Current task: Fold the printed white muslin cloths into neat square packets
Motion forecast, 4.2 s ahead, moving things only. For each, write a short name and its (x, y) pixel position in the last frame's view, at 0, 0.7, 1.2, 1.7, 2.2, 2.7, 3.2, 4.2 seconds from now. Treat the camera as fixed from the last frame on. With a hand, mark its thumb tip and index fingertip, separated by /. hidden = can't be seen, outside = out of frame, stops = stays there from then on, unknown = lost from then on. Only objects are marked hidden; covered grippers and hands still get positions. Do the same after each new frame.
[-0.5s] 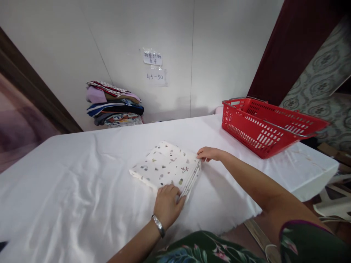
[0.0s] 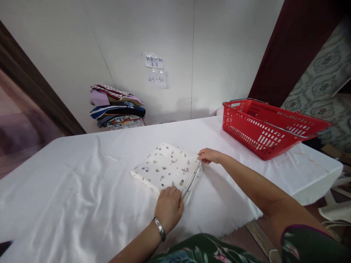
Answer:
folded white printed muslin cloth: (167, 170) (166, 171) (167, 170) (166, 171) (166, 171) (167, 170) (168, 170) (176, 172)
left hand: (178, 199)/(180, 201) (182, 205)/(181, 204) (183, 211)/(183, 206) (174, 213)/(182, 203) (172, 211)/(183, 201) (172, 209)/(182, 201) (177, 205)/(185, 199) (192, 211)/(190, 201)
right hand: (198, 160)/(198, 159) (195, 156)/(195, 153) (196, 161)/(198, 159) (198, 166)/(199, 164) (198, 167)/(200, 164) (199, 165)/(199, 162) (199, 163)/(198, 161) (203, 162)/(199, 158)

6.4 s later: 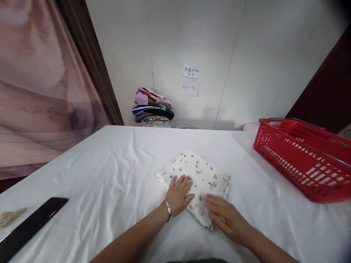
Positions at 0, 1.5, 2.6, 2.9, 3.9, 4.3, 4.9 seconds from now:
folded white printed muslin cloth: (195, 180) (195, 186) (181, 163) (180, 164) (182, 163) (181, 164) (184, 166)
left hand: (193, 196)/(194, 183) (182, 179)/(179, 169) (175, 186)/(174, 176) (178, 186)/(179, 181) (181, 183)/(182, 183) (185, 189)/(184, 184) (185, 191)/(183, 186)
right hand: (214, 218)/(203, 206) (185, 165)/(183, 156) (207, 169)/(204, 162) (205, 179)/(199, 175) (199, 179)/(196, 179) (199, 183)/(195, 182) (201, 188)/(197, 183)

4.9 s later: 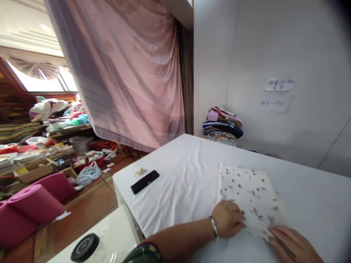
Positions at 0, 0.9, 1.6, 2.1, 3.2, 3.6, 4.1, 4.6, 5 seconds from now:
folded white printed muslin cloth: (250, 196) (247, 189) (250, 193) (247, 193) (247, 193) (247, 192) stops
left hand: (246, 227)/(244, 219) (240, 214)/(240, 215) (245, 224)/(245, 219) (232, 216)/(234, 217) (226, 205)/(217, 208) stops
right hand: (275, 244)/(268, 232) (280, 232)/(271, 227) (277, 238)/(270, 235) (290, 245)/(279, 237) (291, 229)/(305, 239) (293, 225)/(307, 236) (287, 230)/(298, 240) (289, 225)/(299, 235) (287, 236)/(298, 244)

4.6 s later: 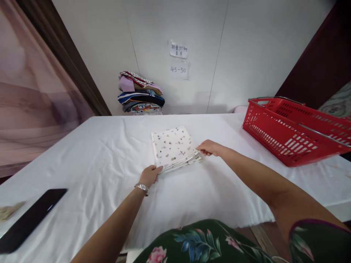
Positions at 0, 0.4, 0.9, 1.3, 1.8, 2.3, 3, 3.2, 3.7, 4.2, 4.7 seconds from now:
folded white printed muslin cloth: (174, 148) (173, 148) (173, 149) (173, 148) (173, 149) (173, 148) (175, 149) (174, 149) (181, 154) (190, 160) (188, 157)
left hand: (162, 167)/(157, 174) (162, 167)/(156, 174) (162, 167)/(157, 174) (162, 167)/(157, 174) (162, 164)/(159, 172) (164, 170)/(159, 172) (160, 164)/(158, 166) (166, 164)/(161, 168) (175, 171)/(175, 173) (169, 171)/(168, 172) (154, 154)/(157, 150)
right hand: (197, 152)/(201, 154) (197, 158)/(201, 159) (198, 156)/(201, 157) (199, 157)/(202, 157) (198, 158)/(201, 158) (198, 159)/(201, 158) (198, 159)/(199, 159) (197, 159)/(200, 159) (206, 155)/(205, 152) (214, 154)/(215, 152) (214, 149)/(214, 146)

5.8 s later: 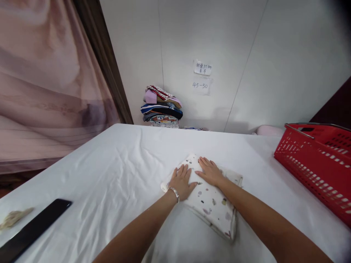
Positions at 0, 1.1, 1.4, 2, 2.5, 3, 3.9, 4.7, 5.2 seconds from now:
folded white printed muslin cloth: (204, 192) (206, 189) (203, 189) (180, 178) (182, 178) (182, 178) (178, 177) stops
left hand: (197, 183)/(191, 170) (191, 173)/(187, 165) (183, 169)/(178, 171) (158, 173)/(151, 168) (170, 184)/(167, 172) (170, 175)/(167, 169) (208, 170)/(205, 172) (210, 169)/(208, 173) (206, 164)/(208, 162)
right hand: (197, 172)/(198, 160) (228, 176)/(230, 170) (229, 183)/(230, 176) (194, 162)/(193, 153) (183, 185)/(190, 170) (213, 172)/(210, 168) (212, 172)/(210, 174) (213, 174)/(212, 176) (210, 176)/(210, 176)

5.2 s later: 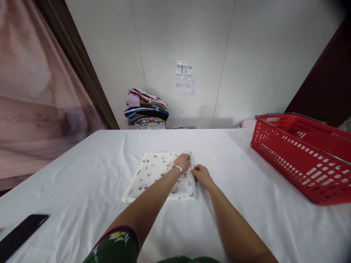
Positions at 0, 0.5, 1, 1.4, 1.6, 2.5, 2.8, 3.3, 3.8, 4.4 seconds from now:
folded white printed muslin cloth: (162, 175) (162, 175) (166, 176) (168, 176) (168, 177) (162, 177) (163, 177) (158, 177) (172, 194) (173, 190)
left hand: (189, 160)/(191, 158) (187, 158)/(188, 150) (158, 170)/(155, 161) (160, 169)/(157, 161) (161, 169)/(157, 160) (136, 206)/(141, 187) (128, 199)/(143, 188) (122, 185)/(129, 171) (146, 166)/(146, 168) (150, 167)/(145, 163)
right hand: (192, 171)/(193, 171) (183, 176)/(185, 163) (174, 181)/(182, 166) (170, 163)/(180, 153) (173, 163)/(182, 153) (184, 205)/(174, 194) (188, 199)/(175, 191) (201, 179)/(186, 164) (194, 161)/(193, 156) (193, 162)/(193, 157)

